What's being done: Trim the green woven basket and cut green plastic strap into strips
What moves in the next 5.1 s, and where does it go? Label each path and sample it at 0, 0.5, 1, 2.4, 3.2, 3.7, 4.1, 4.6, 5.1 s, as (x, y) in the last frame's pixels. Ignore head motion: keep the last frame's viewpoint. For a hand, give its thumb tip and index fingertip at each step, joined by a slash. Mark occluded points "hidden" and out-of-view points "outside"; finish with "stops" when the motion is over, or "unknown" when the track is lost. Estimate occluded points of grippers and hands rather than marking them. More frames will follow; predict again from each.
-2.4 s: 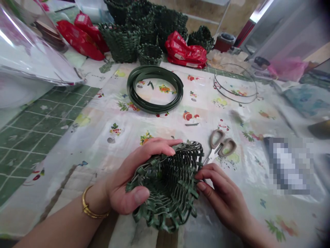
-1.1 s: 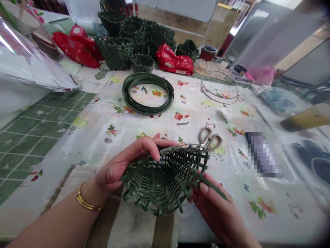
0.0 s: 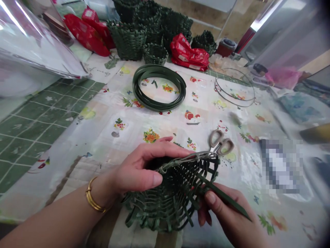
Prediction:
green woven basket: (170, 194) (170, 193) (172, 189) (180, 156) (174, 153) (178, 163) (176, 169) (184, 165) (178, 171)
scissors with brown-grey handles: (217, 147) (217, 147) (217, 147) (221, 161) (256, 175) (209, 160) (209, 161) (250, 167) (271, 166)
left hand: (164, 191)/(195, 157) (167, 187)/(194, 160) (171, 179)/(192, 152) (177, 142)/(179, 136) (193, 125)/(186, 124) (200, 133)/(194, 135) (199, 138)/(202, 136) (197, 149)/(196, 134) (201, 153)/(196, 141)
right hand: (202, 193)/(201, 217) (200, 186)/(202, 215) (203, 181)/(200, 199) (228, 163)/(225, 161) (236, 181)/(237, 174) (201, 173)/(209, 156) (208, 165)/(207, 162) (231, 166)/(239, 167) (265, 178)/(267, 160)

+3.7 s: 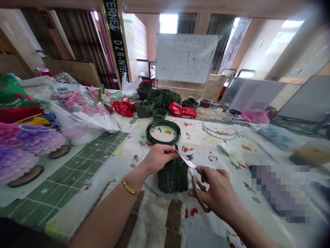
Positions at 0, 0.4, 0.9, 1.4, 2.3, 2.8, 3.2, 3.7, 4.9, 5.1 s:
green woven basket: (173, 175) (172, 179) (179, 180) (175, 183) (176, 184) (177, 164) (175, 178) (174, 182) (175, 186) (168, 181)
scissors with brown-grey handles: (193, 174) (194, 175) (217, 176) (226, 172) (233, 173) (228, 172) (223, 179) (220, 173) (225, 184) (229, 198)
left hand: (182, 155)/(181, 158) (181, 157)/(185, 157) (185, 167)/(184, 159) (187, 169)/(184, 162) (190, 174)/(183, 169) (190, 180)/(189, 175) (174, 159)/(171, 150) (167, 163)/(169, 156) (174, 176)/(189, 171) (173, 170)/(183, 165)
right hand: (192, 186)/(196, 174) (196, 180)/(196, 178) (209, 178)/(217, 180) (228, 182)/(228, 170) (236, 182)/(236, 174) (233, 177)/(238, 177) (226, 187)/(226, 186) (206, 193)/(202, 185) (233, 193)/(234, 194) (235, 209)/(230, 203)

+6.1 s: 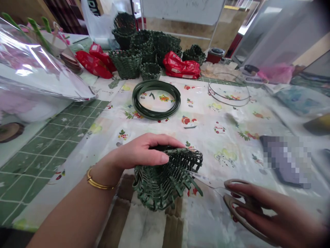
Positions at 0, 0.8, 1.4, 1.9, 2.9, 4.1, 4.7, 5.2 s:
green woven basket: (165, 178) (167, 177) (158, 181) (150, 170) (152, 165) (162, 159) (162, 157) (163, 155)
scissors with brown-grey handles: (227, 193) (216, 194) (209, 195) (202, 193) (205, 175) (207, 157) (207, 145) (207, 145)
left hand: (171, 161)/(186, 148) (171, 152)/(182, 148) (160, 173)/(184, 150) (144, 140)/(168, 141) (149, 144)/(167, 139) (159, 137)/(170, 132) (159, 136)/(170, 130) (159, 135)/(169, 129)

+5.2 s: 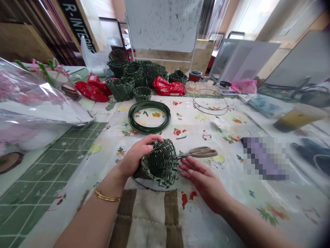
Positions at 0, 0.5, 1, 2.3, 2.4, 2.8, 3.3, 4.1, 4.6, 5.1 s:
green woven basket: (159, 164) (159, 164) (160, 161) (163, 165) (163, 164) (163, 165) (164, 166) (164, 167) (164, 171) (160, 166)
left hand: (154, 147)/(162, 141) (154, 148)/(162, 141) (155, 145)/(162, 139) (157, 148)/(164, 142) (157, 148)/(164, 142) (157, 148)/(164, 142) (159, 149)/(167, 142) (160, 149)/(169, 143) (158, 153)/(168, 146) (147, 149)/(160, 141)
right hand: (187, 168)/(185, 157) (177, 158)/(176, 159) (186, 159)/(184, 161) (186, 168)/(174, 161) (186, 167)/(174, 161) (185, 168)/(173, 158) (183, 171)/(171, 159) (186, 175)/(171, 161) (180, 162)/(182, 165) (184, 159)/(187, 162)

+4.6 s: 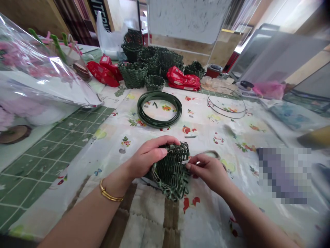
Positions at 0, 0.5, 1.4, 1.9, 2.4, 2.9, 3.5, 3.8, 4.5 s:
left hand: (168, 152)/(179, 145) (156, 146)/(171, 138) (154, 147)/(172, 140) (155, 148)/(172, 141) (155, 152)/(174, 143) (155, 153)/(175, 146) (154, 153)/(174, 144) (156, 151)/(175, 144) (159, 148)/(175, 142)
right hand: (187, 164)/(189, 167) (194, 162)/(196, 166) (192, 162)/(198, 167) (191, 163)/(194, 164) (191, 165)/(200, 172) (193, 164)/(198, 177) (198, 166)/(201, 179) (194, 168)/(196, 180) (192, 158)/(195, 178)

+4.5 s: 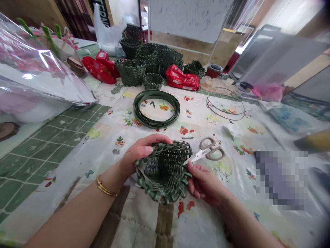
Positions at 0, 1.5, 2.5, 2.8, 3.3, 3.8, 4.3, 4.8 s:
green woven basket: (163, 172) (168, 170) (170, 174) (167, 167) (178, 167) (191, 155) (197, 168) (188, 167)
scissors with brown-grey handles: (206, 152) (225, 147) stops
left hand: (152, 152)/(171, 145) (149, 148)/(163, 140) (156, 158)/(176, 140) (155, 151)/(165, 136) (169, 148)/(172, 152) (163, 151)/(168, 133) (184, 185)/(188, 177) (194, 193)/(190, 192)
right hand: (188, 161)/(190, 182) (233, 150)/(234, 148) (195, 166)/(202, 186) (212, 161)/(212, 164) (207, 172)/(199, 145) (196, 173)/(214, 143) (237, 200)/(213, 145) (207, 168)/(201, 148)

